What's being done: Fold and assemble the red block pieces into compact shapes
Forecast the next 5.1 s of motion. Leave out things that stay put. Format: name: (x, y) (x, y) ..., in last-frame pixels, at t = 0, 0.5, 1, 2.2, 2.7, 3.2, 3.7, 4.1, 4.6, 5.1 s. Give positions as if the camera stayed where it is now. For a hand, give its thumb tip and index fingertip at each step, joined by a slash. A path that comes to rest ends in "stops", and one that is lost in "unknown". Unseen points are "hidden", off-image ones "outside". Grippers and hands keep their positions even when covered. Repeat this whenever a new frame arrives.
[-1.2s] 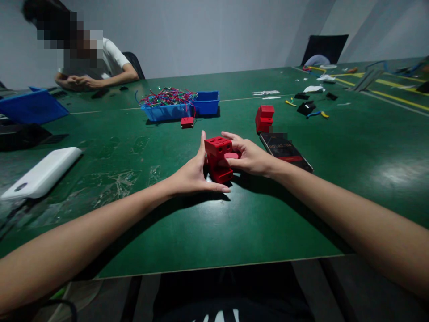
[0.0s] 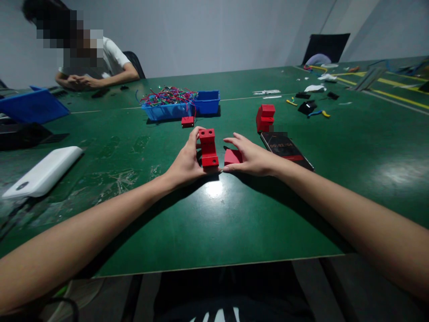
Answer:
flat red block with curved edge: (233, 157) (235, 150) (230, 143) (228, 130) (237, 137) (232, 137) (236, 141) (232, 137) (230, 135) (226, 139)
right hand: (223, 173)/(222, 141) (226, 160)/(233, 147) (228, 151)/(223, 134) (224, 129)/(230, 126) (237, 122)/(229, 137) (227, 132)/(229, 132) (225, 153)/(223, 135) (224, 149)/(220, 138) (232, 138)/(226, 128) (224, 146)/(226, 130)

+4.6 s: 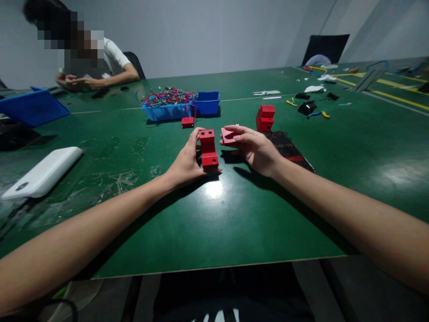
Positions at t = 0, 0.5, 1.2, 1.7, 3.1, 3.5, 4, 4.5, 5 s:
red U-shaped block with holes: (208, 148) (208, 148) (208, 149) (209, 148) (209, 149) (209, 149) (212, 153) (212, 153) (214, 159)
flat red block with curved edge: (230, 136) (226, 140) (235, 143) (234, 138) (232, 134) (231, 137) (231, 139) (233, 121) (211, 153)
left hand: (221, 173)/(208, 127) (220, 173)/(209, 128) (220, 174)/(207, 128) (220, 173)/(208, 128) (219, 173)/(208, 127) (220, 173)/(208, 128) (223, 178)/(215, 132) (223, 178)/(214, 131) (221, 176)/(220, 141)
right hand: (232, 139)/(226, 129) (224, 147)/(227, 130) (226, 151)/(232, 140) (222, 145)/(227, 138) (235, 132)/(238, 135) (230, 131)/(234, 133) (223, 146)/(228, 129) (231, 131)/(226, 118) (210, 170)/(206, 139)

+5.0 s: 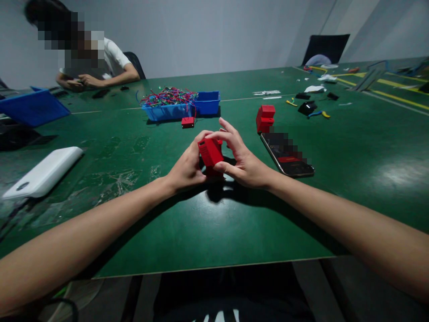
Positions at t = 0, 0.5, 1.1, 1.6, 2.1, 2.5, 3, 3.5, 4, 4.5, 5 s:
red U-shaped block with holes: (214, 159) (214, 156) (214, 150) (213, 155) stops
flat red block with curved edge: (211, 153) (210, 157) (207, 166) (213, 160) (219, 158) (223, 157) (218, 154) (218, 153) (221, 152) (217, 154) (219, 154)
left hand: (221, 176)/(220, 141) (224, 180)/(219, 137) (223, 179)/(216, 133) stops
right hand: (211, 170)/(206, 139) (209, 173)/(203, 145) (215, 167)/(202, 157) (217, 168)/(211, 145) (217, 173)/(218, 148) (217, 178)/(220, 151) (217, 168)/(212, 142) stops

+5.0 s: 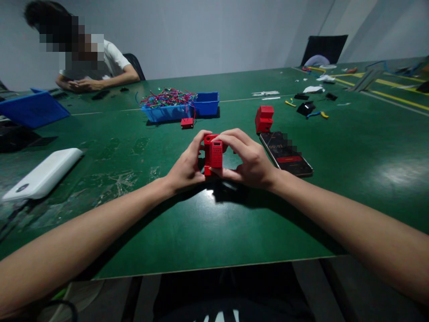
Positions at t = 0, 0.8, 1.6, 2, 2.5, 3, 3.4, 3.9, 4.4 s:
right hand: (214, 170)/(213, 144) (216, 169)/(214, 144) (217, 166)/(211, 143) (217, 168)/(215, 146) (214, 163)/(213, 140) (215, 158)/(217, 122) (214, 160)/(214, 129) (212, 187)/(208, 132) (213, 183)/(209, 137)

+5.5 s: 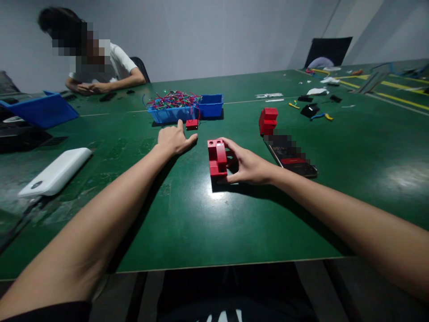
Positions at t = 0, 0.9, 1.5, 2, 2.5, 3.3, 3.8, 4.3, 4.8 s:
flat red block with metal pin: (192, 124) (197, 131) (202, 144) (234, 152) (236, 154) (237, 152) (241, 143) (240, 139) (243, 133)
left hand: (198, 135)/(179, 120) (205, 151)/(201, 130) (210, 158)/(211, 129) (223, 189)/(221, 128) (224, 182)/(220, 138) (220, 175)/(218, 137) (220, 180)/(221, 137) stops
right hand: (219, 183)/(213, 140) (222, 181)/(216, 137) (221, 182)/(215, 138) (224, 179)/(219, 137) (225, 175)/(218, 148) (234, 160)/(238, 147) (227, 152)/(237, 143) (232, 148)/(235, 143) (230, 140)/(246, 140)

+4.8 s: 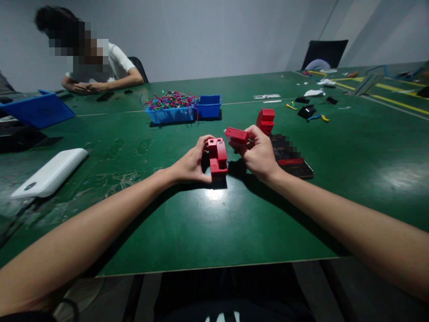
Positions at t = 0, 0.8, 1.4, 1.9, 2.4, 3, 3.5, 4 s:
flat red block with metal pin: (237, 136) (237, 139) (246, 132) (241, 138) (251, 138) (243, 137) (239, 134) (238, 149)
right hand: (226, 142)/(242, 141) (233, 146)/(231, 140) (235, 135)/(238, 129) (235, 150)/(235, 133) (255, 136)/(248, 134) (238, 134)/(241, 119) (229, 146)/(234, 131) (232, 140)/(238, 130)

